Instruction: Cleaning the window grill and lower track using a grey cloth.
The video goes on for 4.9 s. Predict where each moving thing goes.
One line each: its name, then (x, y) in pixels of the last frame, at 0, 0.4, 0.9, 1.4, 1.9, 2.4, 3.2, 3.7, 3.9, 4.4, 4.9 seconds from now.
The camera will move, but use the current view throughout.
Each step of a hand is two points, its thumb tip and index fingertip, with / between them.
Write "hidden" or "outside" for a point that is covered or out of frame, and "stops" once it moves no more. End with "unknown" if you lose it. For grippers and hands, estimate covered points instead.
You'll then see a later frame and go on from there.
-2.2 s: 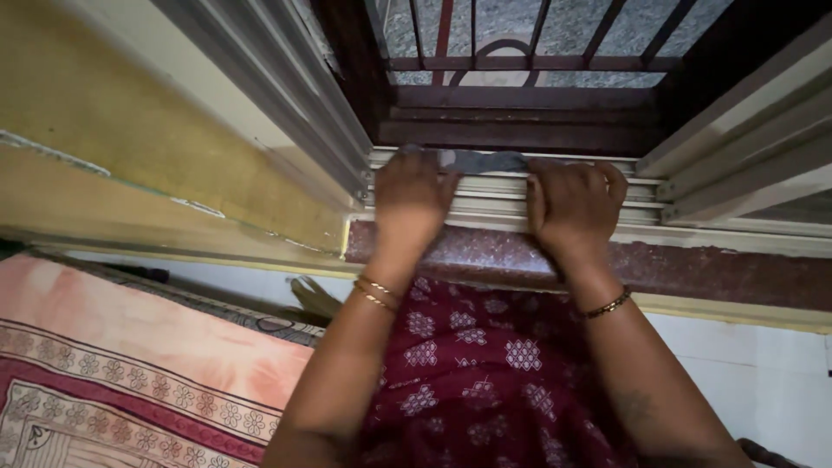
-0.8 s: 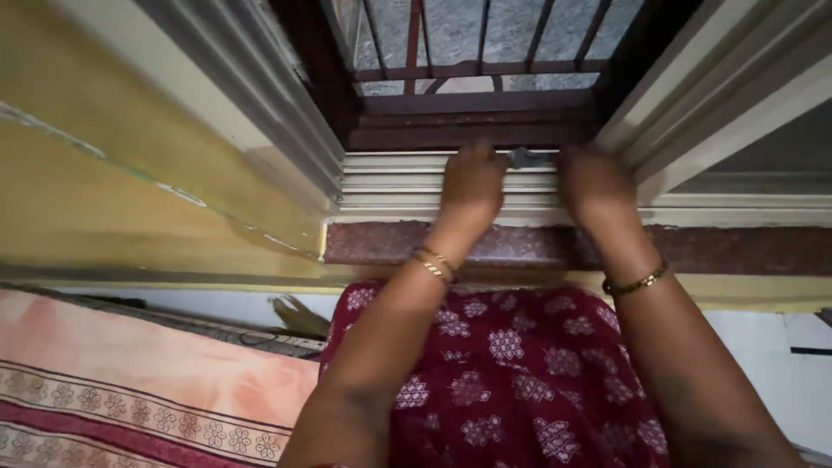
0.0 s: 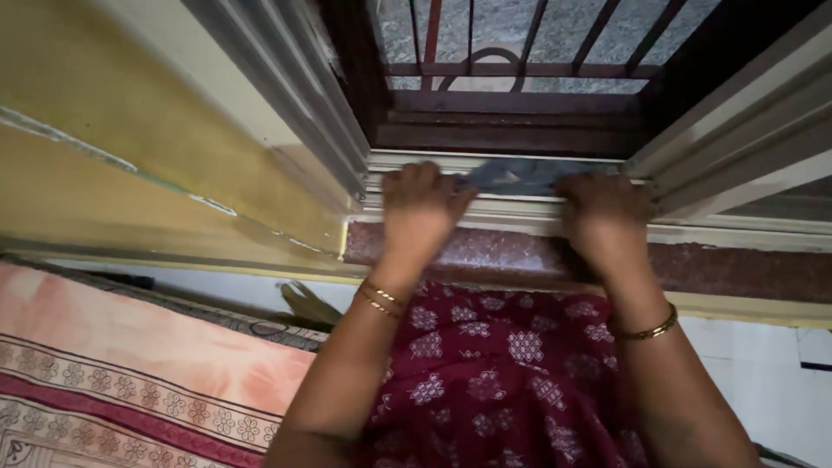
grey cleaning cloth: (520, 175) (458, 171) (598, 166) (480, 172) (598, 184) (545, 192) (452, 176) (450, 173) (450, 181) (471, 185) (465, 185)
left hand: (476, 201)/(455, 189) (415, 193)/(405, 192) (591, 205)/(581, 189) (404, 191)/(404, 185) (593, 220)/(590, 209) (475, 208)/(477, 196) (382, 188)/(381, 193) (390, 194)/(387, 192) (410, 201)/(392, 180) (402, 229)/(406, 219) (393, 246)/(393, 246)
right hand: (569, 204)/(561, 187) (467, 215)/(460, 185) (618, 212)/(618, 185) (452, 208)/(426, 179) (633, 209)/(627, 187) (543, 225)/(534, 193) (461, 182)/(459, 172) (452, 183)/(451, 175) (458, 190)/(459, 182) (514, 205)/(513, 189) (420, 167)/(412, 157)

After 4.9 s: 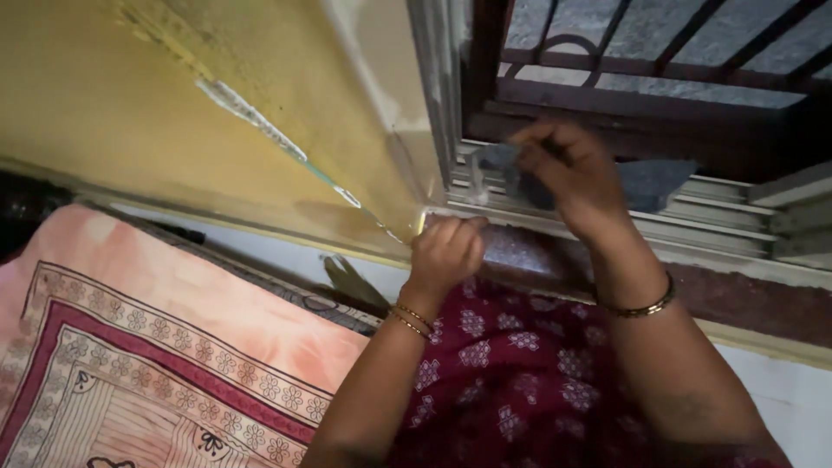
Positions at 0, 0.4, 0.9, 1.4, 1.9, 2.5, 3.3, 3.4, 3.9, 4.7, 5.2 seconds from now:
grey cleaning cloth: (572, 179) (588, 189) (605, 182) (638, 194) (712, 216) (762, 212) (726, 263) (771, 266) (713, 249) (644, 204) (728, 263)
left hand: (475, 231)/(475, 230) (477, 241)/(473, 232) (476, 235)/(481, 225) (481, 234)/(489, 223) (706, 285)/(710, 244) (804, 290)/(797, 259) (708, 230)/(741, 220) (760, 249)/(787, 237) (703, 269)/(706, 257) (536, 206)/(534, 185) (529, 221)/(526, 203)
right hand: (526, 154)/(518, 143) (473, 216)/(470, 207) (557, 227)/(543, 209) (648, 255)/(654, 250) (775, 288)/(790, 272) (826, 292)/outside (813, 294)/(817, 287) (809, 297)/(811, 292) (795, 304)/(797, 299) (656, 261)/(665, 225) (807, 274)/(774, 257)

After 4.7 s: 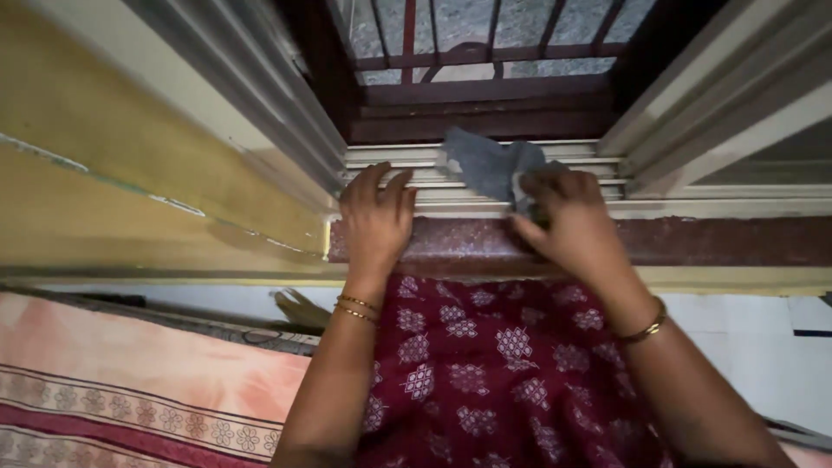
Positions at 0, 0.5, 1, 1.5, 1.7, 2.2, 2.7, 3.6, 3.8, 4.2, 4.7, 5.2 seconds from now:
grey cleaning cloth: (501, 169) (568, 204) (434, 197) (545, 211) (527, 204) (468, 209) (541, 210) (458, 191) (449, 191) (432, 191) (539, 193) (432, 137)
left hand: (412, 190)/(405, 172) (411, 206)/(405, 190) (406, 209)/(399, 194) (406, 208)/(399, 193) (407, 208)/(401, 193) (403, 209)/(398, 195) (404, 212)/(398, 198) (391, 226)/(375, 198) (385, 226)/(363, 200) (410, 206)/(395, 186) (527, 192)/(523, 188) (390, 127)/(391, 119)
right hand: (523, 216)/(521, 183) (622, 197)/(597, 190) (440, 235)/(424, 211) (566, 214)/(549, 197) (547, 214)/(525, 197) (480, 218)/(480, 203) (559, 229)/(539, 208) (476, 197)/(461, 185) (389, 207)/(374, 191) (489, 202)/(485, 189) (554, 186)/(556, 171) (561, 187)/(561, 178)

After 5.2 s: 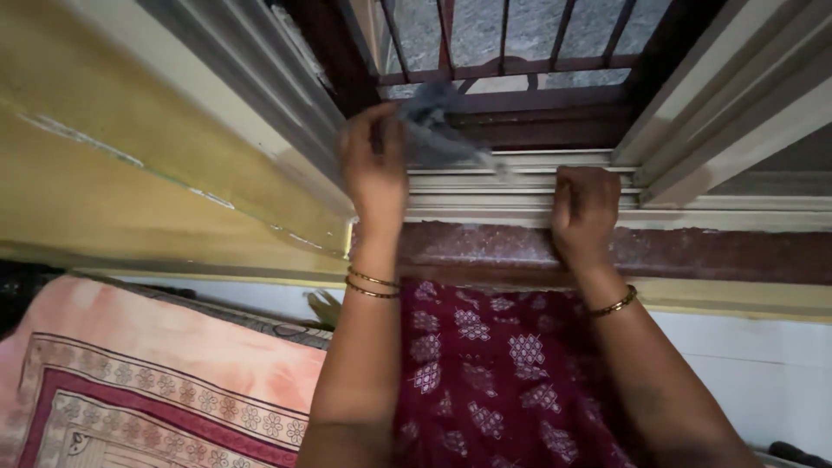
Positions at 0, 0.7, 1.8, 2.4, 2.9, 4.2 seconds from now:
grey cleaning cloth: (435, 130) (474, 146) (483, 154) (504, 146) (426, 166) (515, 175)
left hand: (396, 120)/(397, 114) (459, 181)/(453, 164) (446, 163)/(447, 147) (501, 174)/(501, 166) (420, 184)/(419, 189) (515, 225)/(506, 174)
right hand: (564, 183)/(563, 174) (533, 185)/(535, 176) (563, 165)/(563, 140) (537, 176)/(536, 166) (460, 180)/(461, 173) (522, 205)/(521, 189)

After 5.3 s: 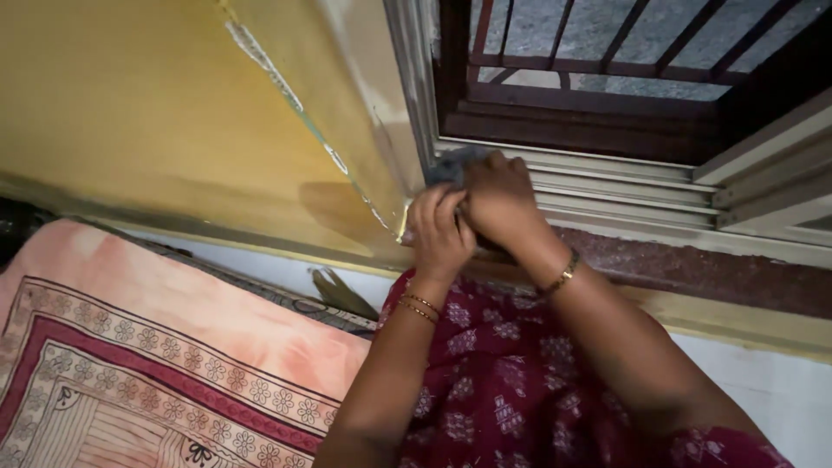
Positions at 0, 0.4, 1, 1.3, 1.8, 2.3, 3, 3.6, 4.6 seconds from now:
grey cleaning cloth: (458, 166) (582, 177) (657, 189) (652, 191) (580, 181) (480, 173) (668, 167) (492, 148) (622, 164)
left hand: (459, 212)/(458, 190) (507, 205)/(504, 187) (572, 190)/(586, 169) (640, 227)/(644, 192) (549, 201)/(551, 189) (459, 196)/(448, 178) (645, 185)/(647, 163) (457, 168)/(452, 155) (564, 182)/(576, 162)
right hand: (464, 196)/(466, 176) (619, 198)/(638, 179) (744, 231)/(734, 206) (672, 243)/(673, 199) (605, 213)/(599, 192) (498, 218)/(493, 173) (691, 203)/(696, 181) (506, 180)/(515, 156) (638, 193)/(668, 186)

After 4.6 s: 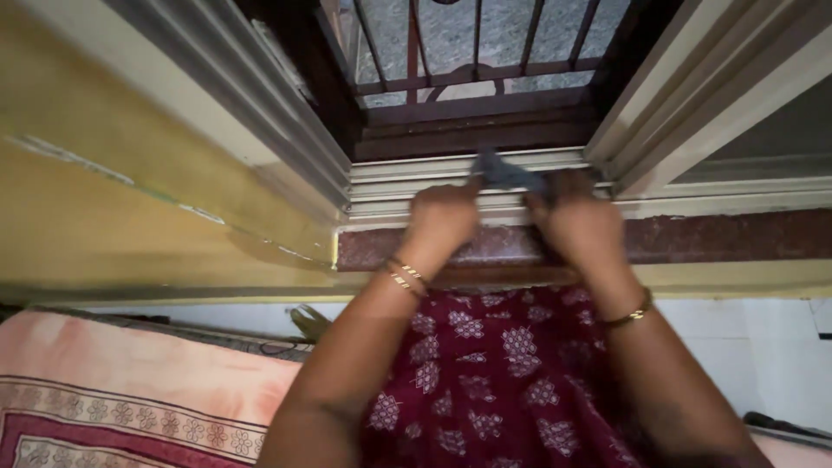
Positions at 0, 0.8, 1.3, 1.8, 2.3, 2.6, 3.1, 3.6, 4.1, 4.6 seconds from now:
grey cleaning cloth: (512, 175) (476, 172) (558, 166) (562, 167) (559, 165) (557, 191) (539, 195) (357, 200) (480, 220) (442, 223)
left hand: (467, 202)/(474, 181) (458, 200)/(448, 188) (522, 212)/(537, 175) (529, 193)/(540, 173) (522, 156)/(513, 150) (515, 218)/(518, 210) (518, 222)/(522, 203) (346, 226)/(344, 230) (476, 253)/(471, 238) (401, 254)/(405, 237)
right hand: (530, 200)/(557, 188) (497, 190)/(522, 185) (599, 211)/(592, 187) (591, 206)/(587, 196) (600, 220)/(593, 185) (604, 217)/(595, 185) (570, 217)/(567, 204) (364, 222)/(367, 209) (537, 243)/(534, 222) (483, 240)/(489, 232)

